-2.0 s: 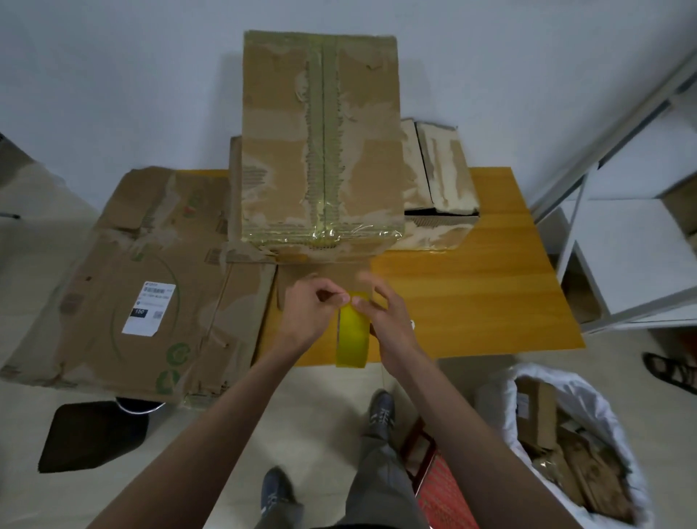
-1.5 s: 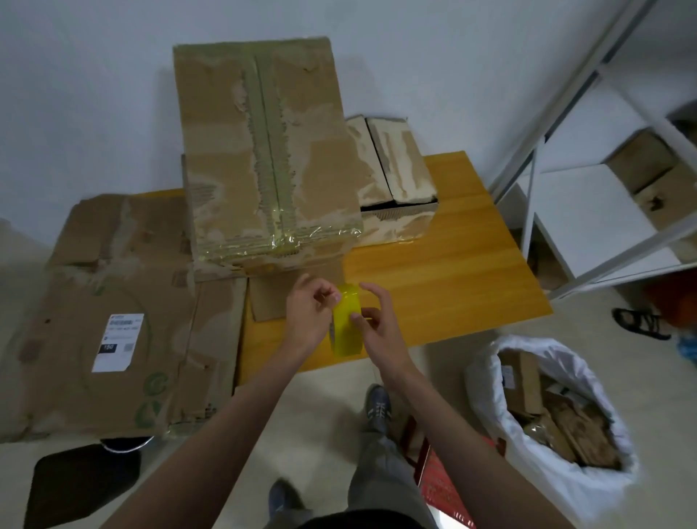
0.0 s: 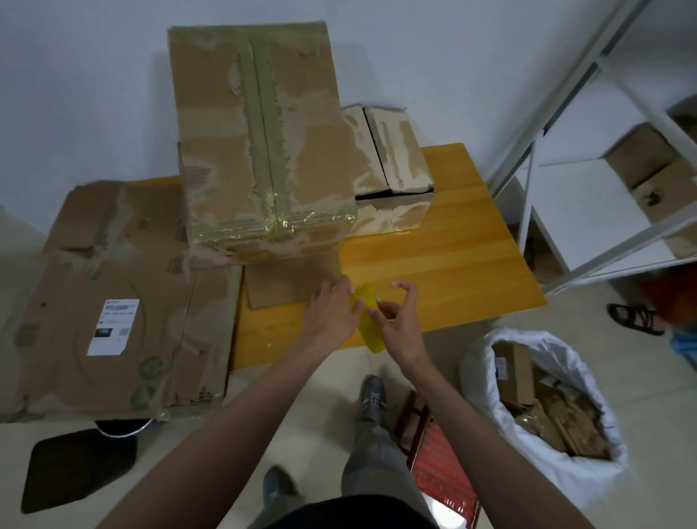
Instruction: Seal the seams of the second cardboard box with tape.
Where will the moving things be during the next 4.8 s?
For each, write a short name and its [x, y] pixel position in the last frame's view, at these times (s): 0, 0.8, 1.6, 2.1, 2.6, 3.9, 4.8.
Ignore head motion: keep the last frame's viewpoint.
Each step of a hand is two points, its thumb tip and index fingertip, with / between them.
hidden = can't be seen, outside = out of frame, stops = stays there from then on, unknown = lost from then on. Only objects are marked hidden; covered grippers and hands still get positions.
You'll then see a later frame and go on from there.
yellow tape roll: [369, 319] [430, 293] [421, 289] [421, 289] [421, 289] [421, 289] [427, 289]
left hand: [363, 299]/[351, 290] [319, 285]/[318, 285] [279, 238]/[266, 220] [299, 225]/[269, 171] [298, 236]/[279, 173] [404, 218]/[409, 181] [386, 278]/[382, 257]
right hand: [371, 309]/[388, 288] [397, 270]/[403, 263] [288, 236]/[289, 216] [285, 172]/[272, 150] [255, 104]/[246, 67] [424, 206]/[427, 169] [423, 316]/[419, 302]

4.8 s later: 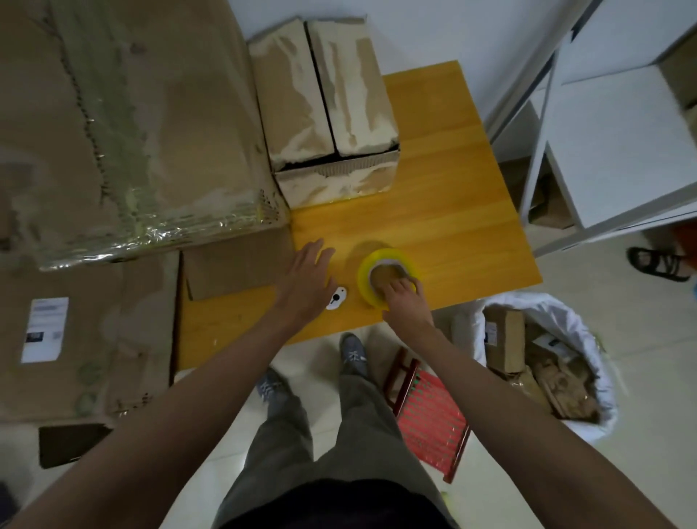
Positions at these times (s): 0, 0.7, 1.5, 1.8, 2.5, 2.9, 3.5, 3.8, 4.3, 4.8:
yellow tape roll: [388, 278] [384, 231] outside outside outside outside outside outside outside outside
left hand: [333, 272]/[329, 244] [360, 215]/[367, 198] outside outside outside outside outside outside outside outside
right hand: [385, 308]/[382, 289] [379, 262]/[384, 236] outside outside outside outside outside outside outside outside

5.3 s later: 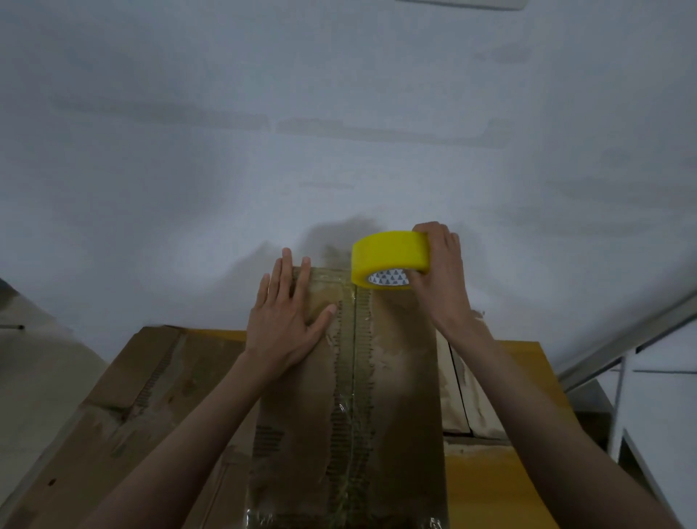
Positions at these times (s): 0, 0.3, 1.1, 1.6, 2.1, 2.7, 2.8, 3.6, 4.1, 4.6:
yellow tape roll: [390, 260] [393, 265] [425, 261] [430, 260] [447, 260] [463, 262] [463, 264] [468, 294] [462, 297] [462, 299]
left hand: [332, 304]/[304, 258] [346, 298]/[314, 255] [360, 303]/[327, 256] [387, 304]/[355, 257] [391, 311]/[356, 258] [455, 318]/[407, 257] [448, 320]/[405, 260] [445, 319]/[423, 266] [444, 320]/[421, 267] [449, 326]/[423, 271]
right hand: [413, 269]/[413, 235] [408, 275]/[420, 250] [454, 276]/[445, 244] [451, 270]/[453, 235] [477, 275]/[470, 244] [486, 272]/[481, 242] [484, 271]/[478, 242] [482, 303]/[482, 286] [471, 317]/[498, 288] [491, 462]/[493, 466]

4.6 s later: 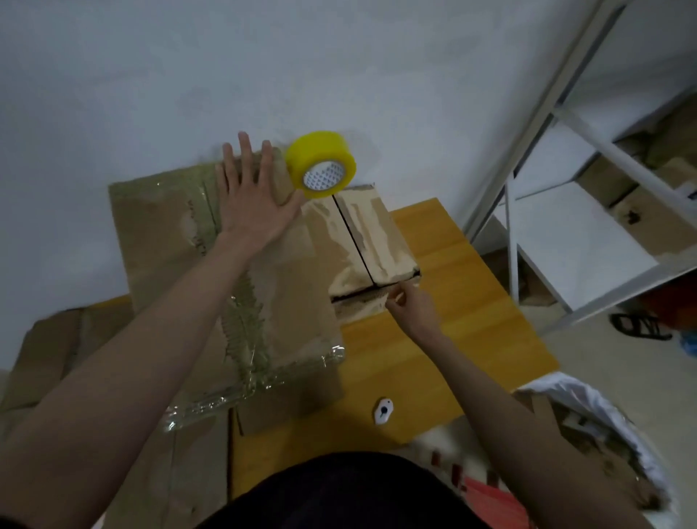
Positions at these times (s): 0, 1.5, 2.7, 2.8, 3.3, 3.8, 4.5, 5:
yellow tape roll: [320, 165] [320, 165] [326, 151] [320, 154] [320, 159] [318, 159] [324, 154] [337, 145]
small white oval cutter: [383, 411] [333, 153] [303, 158] [307, 176] [347, 247] [339, 267] stops
left hand: [303, 190]/[263, 145] [283, 156]/[270, 132] [310, 135]/[312, 146] [309, 135]/[312, 145] [311, 133]/[313, 144] [310, 135]/[313, 146] [291, 172]/[280, 145] [302, 145]/[282, 136]
right hand: [387, 299]/[390, 301] [338, 163]/[331, 149] [302, 163]/[301, 162] [309, 178]/[304, 178] [345, 249]/[348, 245] [325, 178]/[348, 136] [349, 155]/[332, 134] [352, 159]/[353, 129]

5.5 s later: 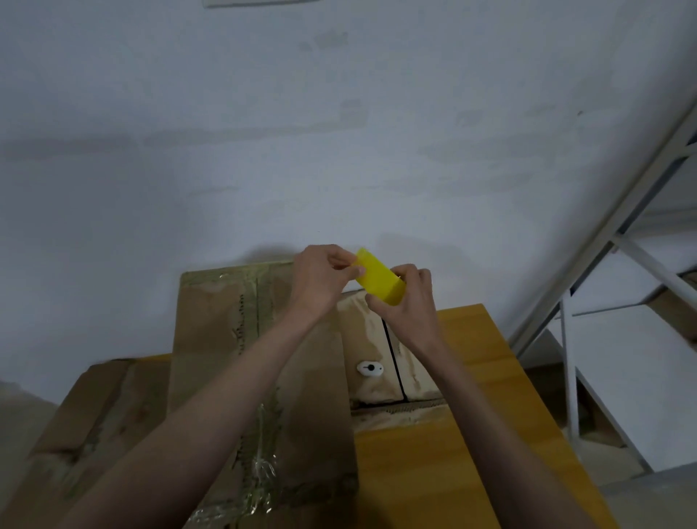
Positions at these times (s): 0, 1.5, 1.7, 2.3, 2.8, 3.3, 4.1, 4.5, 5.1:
yellow tape roll: [380, 278] [418, 347] [420, 350] [450, 370] [440, 363] [441, 356] stops
left hand: [362, 270]/[356, 264] [387, 297]/[389, 303] [395, 314]/[395, 319] [410, 339]/[399, 330] [383, 316]/[385, 316] [301, 277]/[308, 261] [285, 261]/[288, 257] [235, 272]/[237, 264] [195, 271]/[197, 270]
right hand: [367, 297]/[389, 274] [412, 340]/[419, 328] [412, 348]/[422, 333] [425, 389]/[435, 355] [421, 388]/[422, 359] [341, 269]/[334, 260] [291, 260]/[287, 260] [306, 258]/[301, 258] [313, 256]/[315, 247]

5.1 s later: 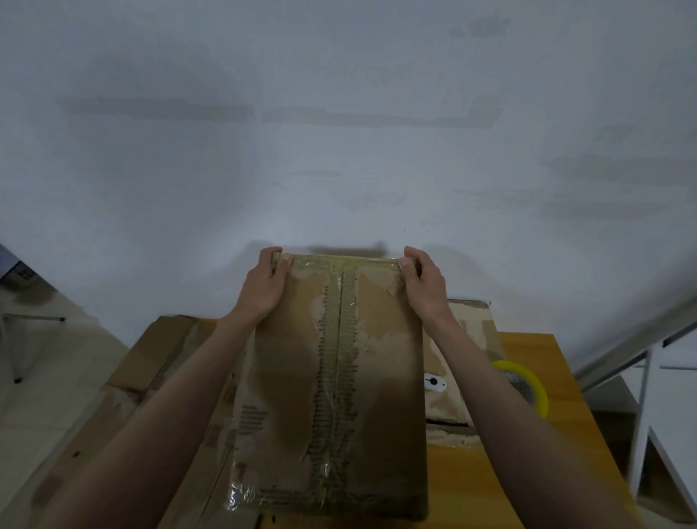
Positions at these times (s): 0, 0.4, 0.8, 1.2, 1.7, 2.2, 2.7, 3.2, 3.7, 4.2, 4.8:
yellow tape roll: [519, 389] [519, 389] [519, 389] [519, 389] [519, 389] [519, 389] [518, 397] [539, 370] [535, 400] outside outside
left hand: [286, 253]/[284, 251] [289, 255]/[270, 234] [357, 260]/[357, 253] [347, 259]/[340, 251] [334, 264]/[316, 243] [489, 323]/[485, 295] [483, 366]/[480, 348] [504, 346]/[505, 320] [497, 360]/[498, 356] [430, 462]/[434, 475] outside
right hand: [405, 258]/[405, 248] [412, 257]/[422, 247] [378, 260]/[369, 248] [387, 261]/[383, 254] [414, 262]/[420, 247] [518, 344]/[518, 310] [506, 421]/[513, 427] [533, 386]/[538, 390] [536, 415]/[533, 405] outside outside

